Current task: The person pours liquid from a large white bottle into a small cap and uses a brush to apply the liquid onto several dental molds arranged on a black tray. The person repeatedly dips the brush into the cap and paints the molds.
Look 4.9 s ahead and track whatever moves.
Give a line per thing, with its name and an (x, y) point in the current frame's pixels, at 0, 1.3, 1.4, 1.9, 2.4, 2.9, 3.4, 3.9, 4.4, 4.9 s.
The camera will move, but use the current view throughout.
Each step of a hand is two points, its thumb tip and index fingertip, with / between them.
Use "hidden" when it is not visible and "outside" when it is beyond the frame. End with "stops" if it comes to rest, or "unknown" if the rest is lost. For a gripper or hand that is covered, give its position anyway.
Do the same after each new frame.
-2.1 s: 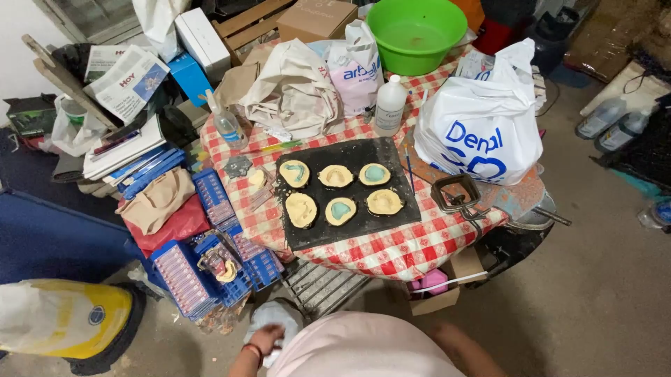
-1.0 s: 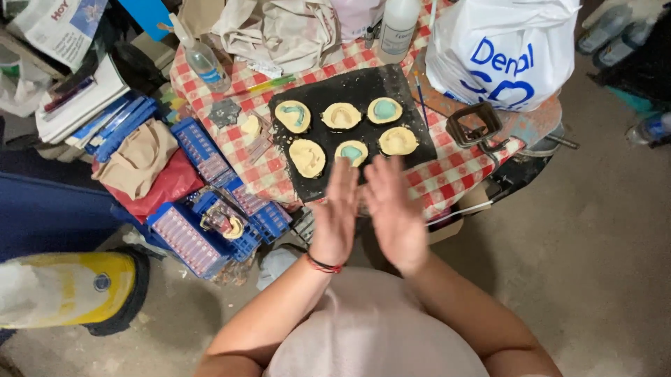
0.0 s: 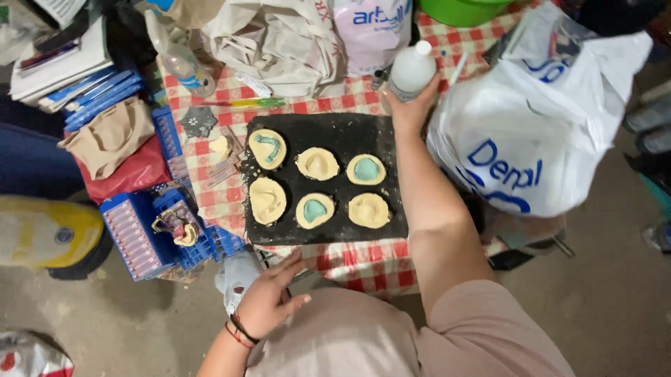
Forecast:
large white plastic bottle: (411, 73) (309, 306) (304, 302) (247, 335) (234, 326) (236, 302) (218, 297) (238, 277) (254, 257) (263, 250)
small white bottle cap: (423, 48) hidden hidden outside outside outside outside outside outside outside
left hand: (309, 296)/(310, 264) (262, 324)/(251, 329) (261, 343)/(246, 332) outside/(169, 359) outside/(133, 354) (146, 376)/(132, 330) (168, 370)/(147, 338) (171, 369)/(157, 331) (178, 359)/(165, 322) (186, 356)/(169, 319)
right hand: (384, 92)/(441, 72) (292, 337)/(313, 262) (300, 329)/(310, 271) (263, 361)/(247, 300) (239, 352)/(227, 289) (238, 340)/(229, 268) (216, 302)/(186, 299) (228, 281)/(184, 294) (237, 284)/(197, 284) (239, 280)/(195, 286)

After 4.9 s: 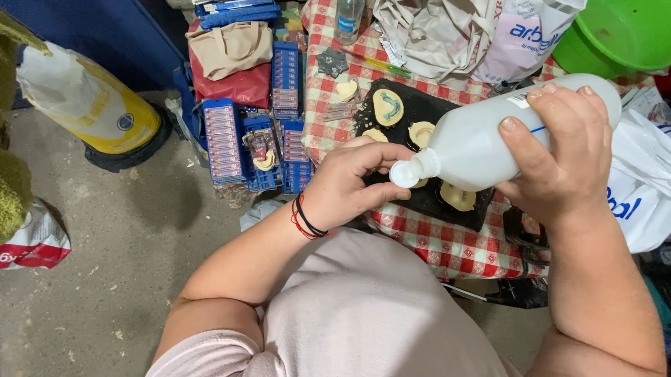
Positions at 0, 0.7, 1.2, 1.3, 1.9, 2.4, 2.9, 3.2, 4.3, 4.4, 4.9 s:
large white plastic bottle: (512, 135) (475, 164) (531, 157) (546, 144) (503, 129) hidden hidden hidden hidden hidden hidden
small white bottle cap: (405, 174) (430, 171) (413, 201) (402, 205) (408, 202) (392, 217) (447, 219) (460, 224) (442, 231) (442, 231) (445, 237)
blue-handled paintbrush: (512, 176) (512, 176) (512, 176) (512, 176) (504, 179) (523, 204) (523, 238) (518, 242) (499, 180) (502, 179) (505, 168)
left hand: (408, 195)/(412, 160) (437, 189)/(439, 153) (416, 213)/(414, 193) (405, 218)/(402, 197) (413, 215)/(410, 196) (394, 226)/(396, 208) (449, 229)/(452, 210) (465, 232)/(465, 215) (445, 238)/(446, 224) (445, 239)/(445, 224) (445, 245)/(448, 230)
right hand: (486, 149)/(508, 122) (455, 174)/(514, 130) (507, 163)/(565, 142) (525, 145)/(574, 135) (499, 185)/(503, 182) (501, 202)/(511, 205) (500, 234)/(494, 230) (489, 234)/(484, 230) (473, 186)/(470, 184) (475, 185)/(473, 185) (479, 172)/(474, 172)

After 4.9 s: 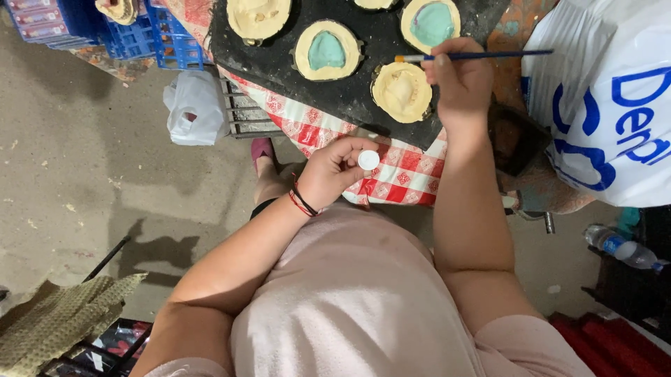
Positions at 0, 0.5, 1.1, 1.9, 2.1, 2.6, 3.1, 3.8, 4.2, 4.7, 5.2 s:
small white bottle cap: (368, 159) (368, 161) (370, 162) (366, 164) (366, 164) (373, 157) (384, 143) (374, 145) (377, 154) (376, 159) (375, 160)
blue-handled paintbrush: (474, 55) (487, 54) (502, 66) (438, 101) (443, 116) (457, 142) (443, 184) (468, 105) (452, 100) (462, 65) (472, 48)
left hand: (367, 170)/(374, 150) (368, 171)/(374, 152) (371, 171)/(378, 152) (368, 178)/(374, 156) (370, 178)/(375, 155) (376, 171)/(383, 147) (384, 157)/(389, 132) (377, 160)/(380, 134) (380, 168)/(384, 142) (376, 170)/(383, 148) (375, 172)/(382, 152)
right hand: (441, 53)/(436, 52) (453, 46)/(451, 48) (471, 60)/(469, 63) (411, 89)/(404, 87) (418, 106)/(410, 111) (431, 129)/(424, 132) (415, 169)/(405, 165) (443, 110)/(434, 111) (431, 113)/(421, 112) (445, 89)/(432, 95) (445, 70)/(445, 87)

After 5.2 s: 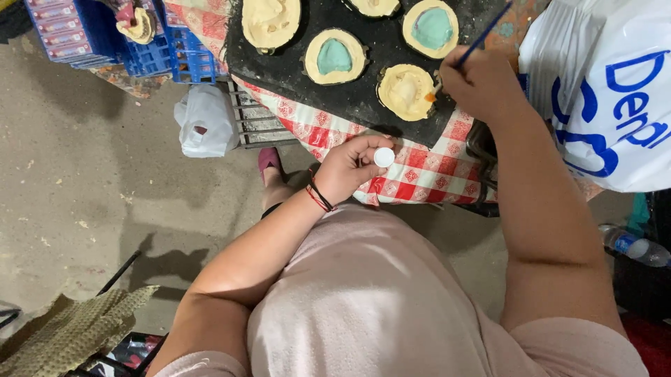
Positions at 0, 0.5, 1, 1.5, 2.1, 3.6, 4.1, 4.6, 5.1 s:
small white bottle cap: (384, 157) (387, 156) (389, 155) (389, 140) (388, 138) (384, 147) (388, 151) stops
blue-handled paintbrush: (471, 48) (481, 38) (487, 36) (486, 95) (482, 98) (447, 60) (452, 100) (449, 100) (451, 95)
left hand: (384, 169)/(390, 148) (387, 169)/(394, 148) (390, 167)/(396, 147) (392, 153)/(396, 128) (391, 153)/(393, 127) (387, 159)/(391, 135) (389, 166)/(394, 140) stops
right hand: (447, 70)/(447, 85) (452, 47)/(448, 58) (454, 43)/(444, 48) (452, 94)/(454, 91) (453, 106)/(443, 101) (431, 60)/(438, 71) (431, 85)/(430, 77) (427, 86)/(424, 78) (425, 82)/(417, 76)

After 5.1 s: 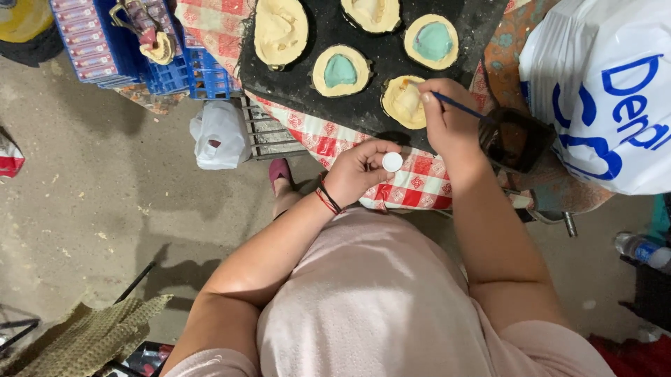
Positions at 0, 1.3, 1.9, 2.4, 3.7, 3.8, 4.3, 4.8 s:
small white bottle cap: (392, 161) (387, 145) (383, 145) (380, 145) (385, 152) (384, 152) (384, 154) (390, 157)
blue-handled paintbrush: (452, 102) (451, 171) (440, 82) (441, 62) (452, 104) (439, 93) (445, 73) (449, 85)
left hand: (394, 176)/(399, 151) (392, 159)/(393, 133) (387, 158)/(387, 133) (383, 157)/(384, 133) (388, 166)/(390, 140) (388, 166)/(390, 141) (387, 165)/(390, 142) (391, 168)/(395, 146)
right hand: (426, 90)/(419, 85) (417, 159)/(408, 155) (420, 88)/(417, 90) (429, 73)/(421, 82) (419, 102)/(421, 107) (413, 98)/(413, 100) (418, 80)/(410, 86) (422, 80)/(416, 83)

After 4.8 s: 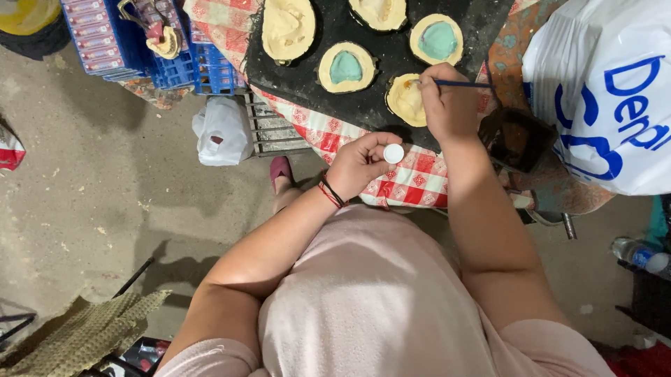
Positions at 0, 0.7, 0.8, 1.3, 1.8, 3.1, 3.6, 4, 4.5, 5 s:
small white bottle cap: (393, 154) (392, 155) (392, 152) (393, 144) (391, 140) (395, 150) stops
blue-handled paintbrush: (453, 84) (474, 54) (484, 57) (491, 135) (475, 159) (450, 84) (454, 79) (475, 78) (463, 70) (454, 113)
left hand: (395, 165)/(399, 143) (394, 167)/(398, 144) (394, 167)/(398, 143) (398, 158)/(399, 133) (395, 154)/(395, 129) (398, 161)/(401, 138) stops
right hand: (427, 78)/(421, 82) (444, 60)/(433, 66) (454, 59)/(445, 63) (450, 119)/(439, 126) (448, 148)/(438, 147) (424, 90)/(425, 108) (427, 88)/(423, 107) (446, 85)/(442, 108) (436, 76)/(432, 89) (425, 113)/(425, 116)

